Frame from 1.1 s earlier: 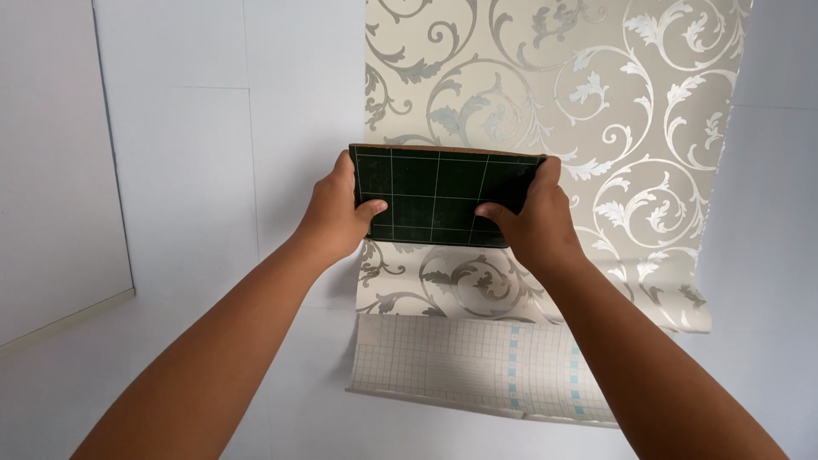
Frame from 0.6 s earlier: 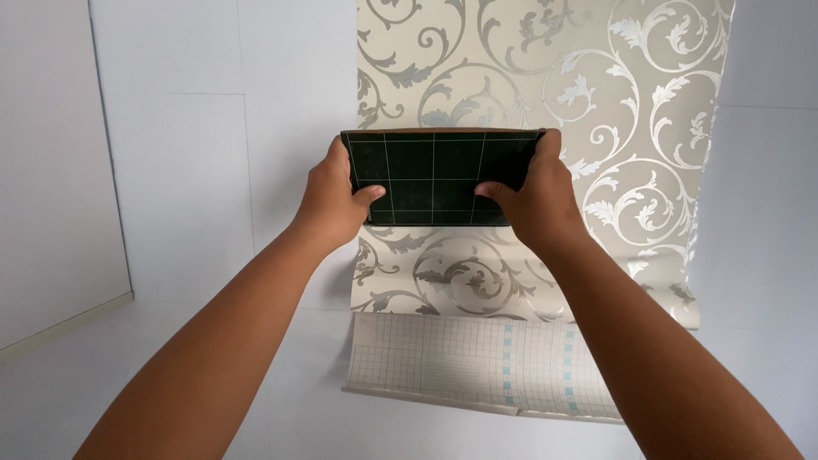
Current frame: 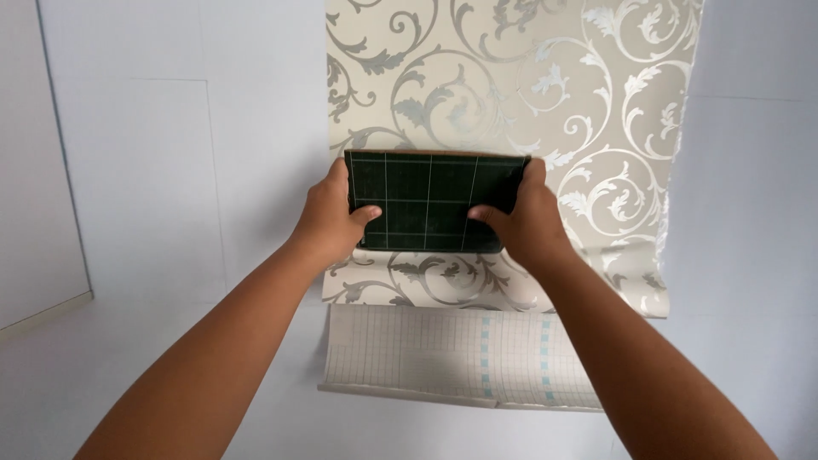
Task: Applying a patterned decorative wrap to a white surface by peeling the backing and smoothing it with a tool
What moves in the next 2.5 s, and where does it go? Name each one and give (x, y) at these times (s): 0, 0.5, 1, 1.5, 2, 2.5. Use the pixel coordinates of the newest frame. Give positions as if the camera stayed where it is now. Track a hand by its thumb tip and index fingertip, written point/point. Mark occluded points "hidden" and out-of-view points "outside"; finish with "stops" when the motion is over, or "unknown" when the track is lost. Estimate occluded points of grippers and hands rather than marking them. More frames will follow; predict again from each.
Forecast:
dark green gridded smoothing board: (433, 201) (462, 197) (496, 197) (528, 202) (561, 197) (598, 184)
left hand: (372, 212)/(350, 175) (400, 203)/(372, 161) (436, 205)/(404, 159) (465, 209)/(437, 164) (497, 205)/(468, 160) (532, 193)/(503, 149)
right hand: (468, 210)/(518, 182) (495, 210)/(545, 182) (530, 212)/(582, 182) (561, 214)/(614, 185) (593, 207)/(648, 178) (632, 194)/(688, 166)

